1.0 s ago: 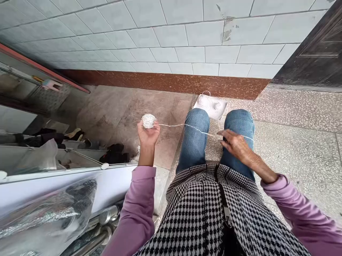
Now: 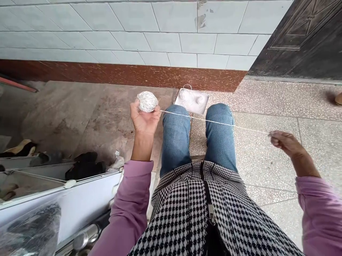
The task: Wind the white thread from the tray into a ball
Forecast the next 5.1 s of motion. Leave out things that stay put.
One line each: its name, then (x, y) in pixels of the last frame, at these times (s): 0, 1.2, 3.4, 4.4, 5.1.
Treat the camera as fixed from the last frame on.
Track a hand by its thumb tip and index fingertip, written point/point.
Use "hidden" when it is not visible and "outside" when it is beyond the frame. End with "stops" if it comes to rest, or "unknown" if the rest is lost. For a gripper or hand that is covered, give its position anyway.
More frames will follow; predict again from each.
white thread ball: (147, 102) (157, 100) (85, 73) (153, 57) (178, 57)
left hand: (134, 97)/(145, 98) (146, 94)/(152, 96) (71, 53)/(84, 61) (141, 44)/(148, 46) (166, 42)/(175, 48)
right hand: (268, 132)/(268, 140) (247, 167)/(250, 177) (279, 140)/(279, 144) (286, 105)/(283, 117) (253, 97)/(249, 99)

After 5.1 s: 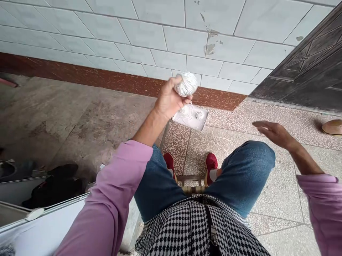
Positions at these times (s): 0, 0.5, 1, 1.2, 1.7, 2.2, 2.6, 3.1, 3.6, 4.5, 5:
white thread ball: (186, 84) (189, 85) (167, 79) (194, 90) (198, 96) (210, 115) (197, 108) (197, 103) (202, 102) (207, 127) (162, 94)
left hand: (176, 71)/(184, 75) (182, 78)/(185, 76) (168, 79)/(171, 76) (190, 88)/(192, 86) (199, 100)/(194, 92) (208, 122)/(209, 108) (199, 115)/(193, 102) (198, 109)/(197, 97) (198, 109)/(204, 99) (201, 127)/(210, 122) (148, 86)/(172, 76)
right hand: (256, 127)/(251, 128) (227, 115)/(223, 122) (267, 133)/(269, 136) (234, 115)/(230, 112) (203, 115)/(201, 123) (215, 105)/(217, 114) (207, 116)/(207, 124) (203, 120)/(207, 128) (212, 112)/(212, 121) (211, 112)/(211, 118) (231, 101)/(235, 104)

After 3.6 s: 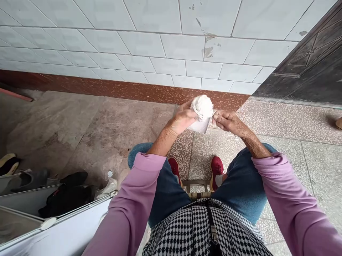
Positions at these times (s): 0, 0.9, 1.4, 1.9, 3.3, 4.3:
white thread ball: (202, 107) (208, 132) (161, 103) (169, 101) (191, 118) (194, 126)
left hand: (199, 115)/(204, 103) (202, 132)/(212, 126) (146, 97)/(170, 84) (155, 98)/(170, 86) (174, 112)/(194, 105) (182, 118)/(205, 115)
right hand: (212, 117)/(214, 126) (211, 117)/(212, 122) (233, 104)/(237, 106) unknown

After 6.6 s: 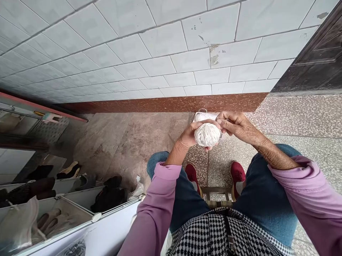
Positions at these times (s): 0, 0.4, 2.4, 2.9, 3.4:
white thread ball: (207, 134) (205, 128) (128, 181) (184, 168) (195, 181)
left hand: (199, 123)/(221, 128) (197, 117)/(214, 118) (119, 171)/(124, 174) (180, 151)/(185, 155) (193, 168)/(197, 171)
right hand: (216, 121)/(221, 128) (221, 112)/(227, 126) outside (244, 164)/(231, 147) (231, 179)/(234, 184)

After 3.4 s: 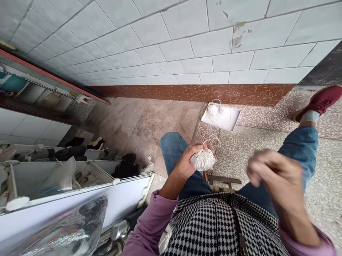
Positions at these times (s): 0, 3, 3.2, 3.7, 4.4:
white thread ball: (203, 160) (167, 159) (186, 172) (188, 174) (176, 167)
left hand: (203, 148)/(205, 153) (162, 147)/(164, 148) (187, 158)/(188, 160) (190, 160)/(190, 163) (184, 160)/(188, 163)
right hand: (239, 161)/(242, 167) (265, 126)/(261, 120) (203, 154)/(197, 143) (219, 161)/(223, 167) (230, 169)/(232, 167)

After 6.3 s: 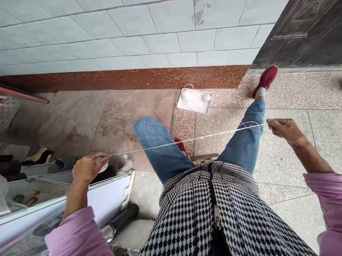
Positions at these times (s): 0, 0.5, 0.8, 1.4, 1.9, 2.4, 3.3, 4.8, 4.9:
white thread ball: (100, 164) (107, 160) (178, 116) (172, 91) (198, 89) (201, 80) (208, 77) hidden (205, 86)
left hand: (109, 156)/(108, 158) (119, 150)/(118, 148) (187, 108)/(187, 111) (180, 84)/(179, 88) (199, 73)/(202, 80) (200, 64)/(208, 80) (206, 76)/(208, 72) unknown

